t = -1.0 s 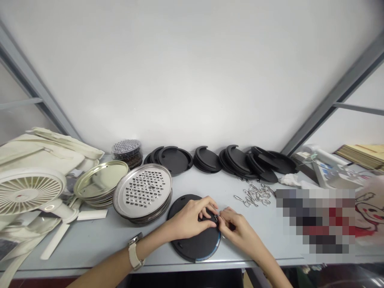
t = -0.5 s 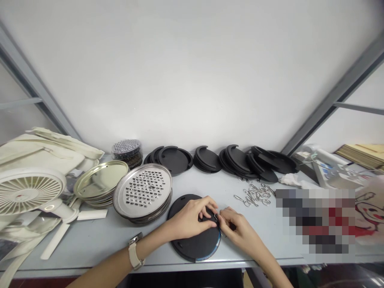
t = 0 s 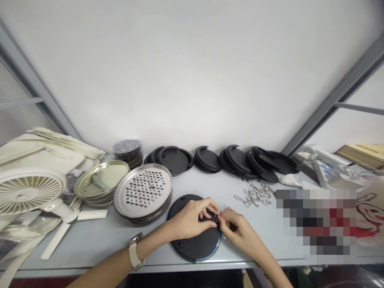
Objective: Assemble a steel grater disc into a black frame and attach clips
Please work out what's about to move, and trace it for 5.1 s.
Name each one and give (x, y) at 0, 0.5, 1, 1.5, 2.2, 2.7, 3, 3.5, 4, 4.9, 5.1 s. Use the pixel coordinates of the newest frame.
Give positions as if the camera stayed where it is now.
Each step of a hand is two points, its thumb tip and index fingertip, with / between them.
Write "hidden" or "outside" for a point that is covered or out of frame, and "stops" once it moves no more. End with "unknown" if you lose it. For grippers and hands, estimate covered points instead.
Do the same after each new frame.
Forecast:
left hand: (215, 226)/(220, 214) (215, 226)/(220, 214) (216, 226)/(221, 215) (215, 227)/(220, 215) (215, 227)/(218, 212) (215, 226)/(221, 215) (215, 226)/(221, 215) (215, 226)/(221, 215) (216, 227)/(220, 216) (213, 225)/(221, 201) (213, 226)/(221, 203)

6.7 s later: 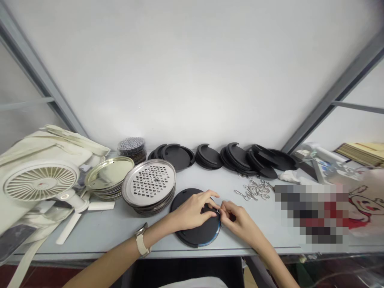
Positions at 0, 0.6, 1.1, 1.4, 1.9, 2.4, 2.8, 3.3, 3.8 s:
left hand: (216, 215)/(222, 199) (214, 217)/(223, 201) (216, 217)/(223, 202) (216, 217)/(224, 202) (215, 217)/(223, 204) (215, 217)/(224, 209) (216, 217)/(223, 209) (216, 218)/(223, 210) (214, 217)/(222, 203)

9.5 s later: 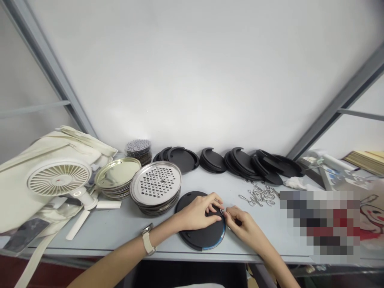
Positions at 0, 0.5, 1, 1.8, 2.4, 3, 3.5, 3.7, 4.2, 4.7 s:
right hand: (224, 213)/(235, 225) (223, 214)/(234, 227) (225, 213)/(234, 226) (223, 214)/(233, 228) (223, 215)/(233, 226) (223, 213)/(232, 225) (222, 213)/(232, 226) (222, 215)/(232, 227) (224, 216)/(232, 226) (223, 209)/(225, 221)

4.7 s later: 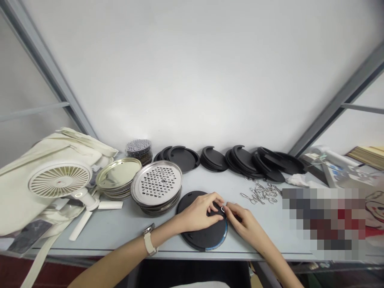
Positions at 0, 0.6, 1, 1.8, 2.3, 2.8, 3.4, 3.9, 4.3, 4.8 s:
right hand: (225, 208)/(228, 220) (225, 214)/(235, 226) (226, 213)/(236, 225) (225, 213)/(236, 225) (226, 214)/(238, 225) (224, 211)/(233, 224) (225, 213)/(236, 224) stops

